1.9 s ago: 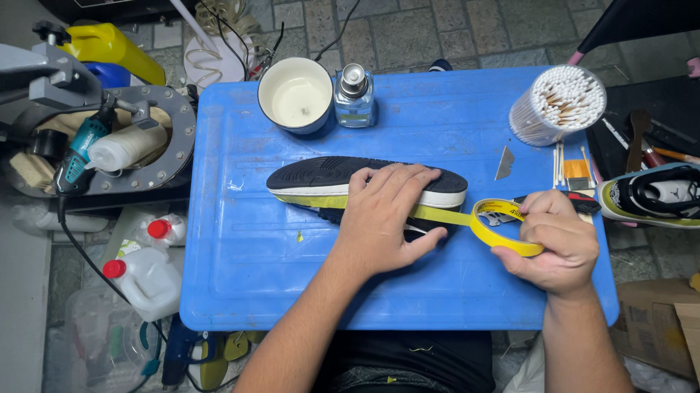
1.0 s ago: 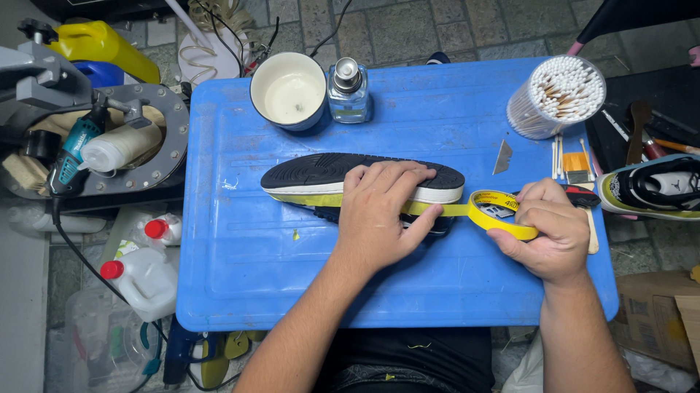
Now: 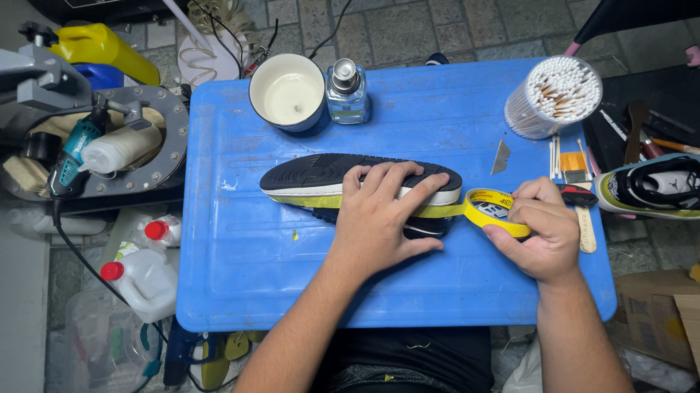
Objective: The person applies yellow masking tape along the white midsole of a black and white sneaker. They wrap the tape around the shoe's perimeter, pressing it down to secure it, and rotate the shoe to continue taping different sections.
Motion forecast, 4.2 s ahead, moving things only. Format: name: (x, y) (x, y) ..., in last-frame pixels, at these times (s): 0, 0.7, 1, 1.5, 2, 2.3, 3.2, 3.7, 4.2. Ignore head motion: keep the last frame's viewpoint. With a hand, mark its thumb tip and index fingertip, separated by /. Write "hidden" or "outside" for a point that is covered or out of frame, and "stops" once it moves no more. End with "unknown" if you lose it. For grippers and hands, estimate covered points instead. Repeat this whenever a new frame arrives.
yellow masking tape roll: (498, 213) (493, 208) (492, 207) (489, 206) (489, 209) (488, 209) (486, 205) stops
left hand: (442, 250)/(445, 176) (450, 219)/(439, 185) (452, 217)/(437, 187) (450, 217)/(437, 184) (448, 215)/(436, 184) (447, 214)/(436, 184) (439, 217)/(433, 190) (436, 222)/(438, 185) (422, 247)/(445, 180)
right hand: (483, 230)/(507, 227) (484, 224)/(501, 221) (479, 223)/(502, 220) (458, 208)/(496, 223) (459, 210)/(495, 224) (457, 211)/(494, 225) (457, 210)/(489, 216) (453, 210)/(482, 212) (476, 217)/(487, 216)

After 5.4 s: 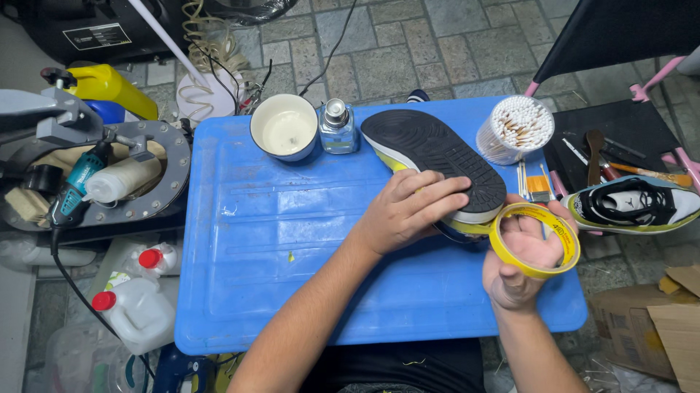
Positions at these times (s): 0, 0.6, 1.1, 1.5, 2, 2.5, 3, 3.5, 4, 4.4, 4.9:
black and white sneaker: (435, 162) (413, 129) (410, 132) (409, 129) (407, 129) stops
yellow masking tape roll: (534, 240) (487, 200) (489, 194) (493, 185) (493, 180) (494, 185) (494, 175) (497, 181) (498, 175) (500, 177) (490, 174)
left hand: (446, 227)/(463, 195) (426, 205)/(431, 156) (427, 201)/(429, 144) (422, 202)/(427, 144) (419, 202)/(424, 141) (420, 200)/(424, 138) (415, 203)/(414, 142) (413, 203)/(407, 143) stops
right hand: (507, 272)/(555, 207) (445, 228)/(514, 174) (448, 213)/(517, 169) (452, 203)/(519, 161) (452, 195)/(518, 157) (452, 197)/(519, 163) (448, 184)/(526, 152) (439, 179)/(523, 159) (445, 170)/(529, 158) (447, 170)/(529, 160) (440, 172)/(518, 159)

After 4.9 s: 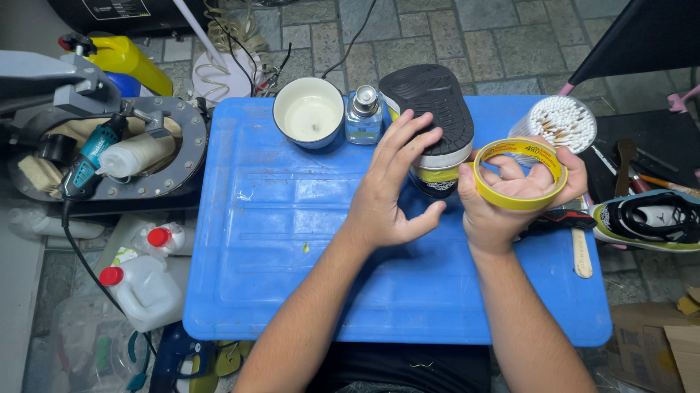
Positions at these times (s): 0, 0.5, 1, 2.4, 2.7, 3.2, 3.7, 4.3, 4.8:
black and white sneaker: (432, 122) (424, 121) (426, 123) (435, 125) (436, 127) (436, 131) (439, 143) (434, 142) (432, 144)
yellow masking tape roll: (520, 174) (510, 184) (514, 185) (509, 181) (506, 179) (494, 176) (464, 199) (457, 201) (456, 203)
left hand: (437, 202)/(436, 138) (422, 179)/(423, 141) (436, 201)/(436, 148) (443, 200)/(427, 144) (444, 201)/(425, 146) (439, 207)/(408, 152) (441, 226)/(401, 168) (437, 230)/(399, 170) (433, 223)/(399, 171)
right hand: (466, 169)/(552, 160) (451, 176)/(545, 166) (454, 176)/(546, 168) (451, 174)/(547, 165) (449, 173)/(543, 163) (438, 178)/(527, 157) (418, 214)/(482, 168) (413, 220)/(472, 173) (412, 220)/(470, 175)

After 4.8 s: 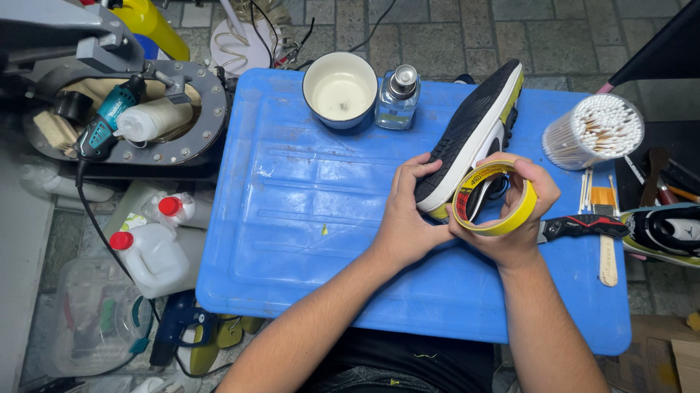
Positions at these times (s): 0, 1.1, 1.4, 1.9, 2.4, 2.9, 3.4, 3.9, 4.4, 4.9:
black and white sneaker: (474, 135) (461, 152) (460, 153) (461, 161) stops
yellow masking tape roll: (494, 198) (485, 204) (480, 208) (474, 216) (488, 208) (495, 215) (501, 215) (507, 207) (507, 204) (508, 198)
left hand: (464, 217)/(435, 161) (435, 238)/(424, 170) (427, 237)/(422, 170) (415, 231)/(405, 158) (435, 231)/(413, 167) (430, 216)/(414, 161) (428, 220)/(416, 164) (428, 212)/(416, 167) stops
right hand: (443, 212)/(516, 170) (437, 230)/(510, 189) (482, 184)/(509, 174) (488, 192)/(499, 188) (497, 182)/(501, 173) (508, 190)/(497, 188) (500, 188)/(501, 183) (517, 178)/(516, 174) (517, 175)/(516, 171) (520, 174)/(520, 170)

